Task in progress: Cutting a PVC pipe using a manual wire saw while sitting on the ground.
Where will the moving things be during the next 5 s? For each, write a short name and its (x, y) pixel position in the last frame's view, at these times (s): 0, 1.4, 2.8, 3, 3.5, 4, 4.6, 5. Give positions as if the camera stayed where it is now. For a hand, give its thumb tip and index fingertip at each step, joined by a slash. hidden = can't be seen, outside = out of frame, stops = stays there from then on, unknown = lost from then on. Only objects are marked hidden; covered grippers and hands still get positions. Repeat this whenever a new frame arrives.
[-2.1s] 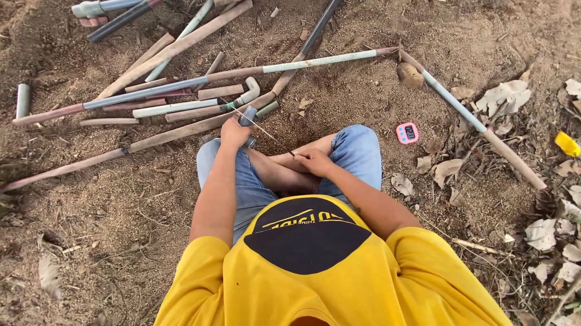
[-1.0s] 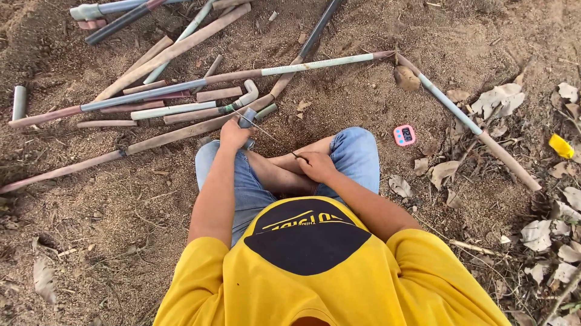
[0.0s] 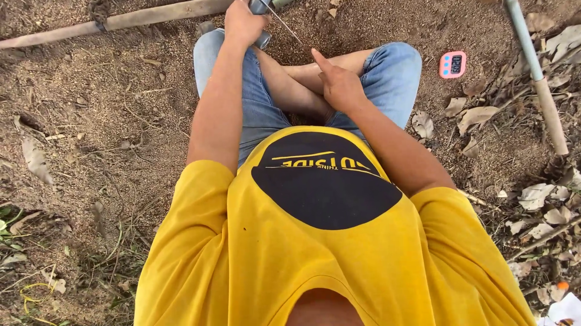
short blue-gray PVC pipe: (259, 8) (252, 36) (242, 32) (250, 40) (252, 41) (250, 39) (253, 41) (245, 34)
thin hand saw with black handle: (289, 30) (268, 47) (276, 60) (267, 54) (269, 56) (265, 51) (264, 50) (271, 58)
left hand: (266, 21)/(257, 6) (258, 52)/(247, 40) (256, 47)/(241, 32) (256, 58)/(245, 40) (254, 55)/(244, 43) (254, 54)/(245, 39) (259, 57)/(247, 40) (255, 46)/(240, 29)
right hand: (322, 75)/(315, 50) (301, 79)/(297, 71) (307, 91)/(305, 84) (297, 85)/(295, 79) (300, 89)/(298, 83) (297, 89)/(296, 83) (294, 86)/(294, 81) (302, 98)/(302, 92)

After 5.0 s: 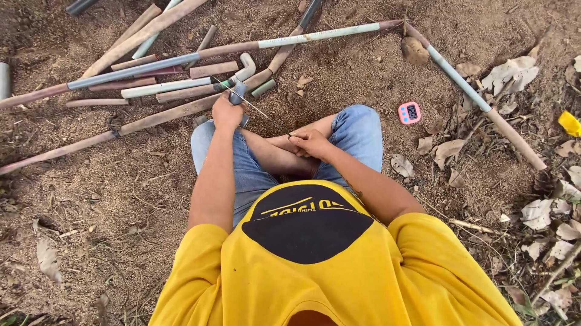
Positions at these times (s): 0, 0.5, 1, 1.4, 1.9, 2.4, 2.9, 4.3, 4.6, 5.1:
right hand: (290, 139)/(290, 136) (292, 135)/(289, 138) (292, 129)/(294, 138) (289, 126)/(285, 128) (282, 127)/(282, 126) (282, 129)/(280, 129) (282, 130)/(280, 131) (291, 138)/(289, 137) (278, 134)/(276, 134) (275, 133)/(273, 132)

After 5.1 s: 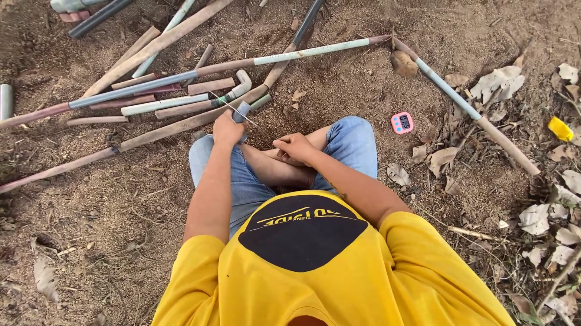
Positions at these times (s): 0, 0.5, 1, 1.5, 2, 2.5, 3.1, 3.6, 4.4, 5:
thin hand saw with black handle: (251, 121) (252, 122) (258, 125) (266, 129) (263, 129) (262, 128) (259, 123) (259, 125) (250, 116) (255, 124)
right hand: (275, 142)/(274, 142) (277, 141)/(276, 142) (284, 144)/(283, 144) (292, 150)/(291, 148) (289, 150)/(288, 152) (290, 150)/(287, 152) (287, 143)/(286, 143) (288, 147)/(283, 150) (280, 138)/(278, 143) (282, 144)/(281, 148)

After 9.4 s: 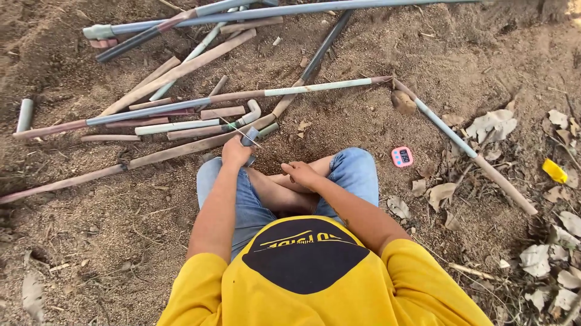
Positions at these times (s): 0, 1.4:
thin hand saw with black handle: (259, 146) (274, 152)
right hand: (283, 166)/(284, 176) (296, 172)/(299, 176)

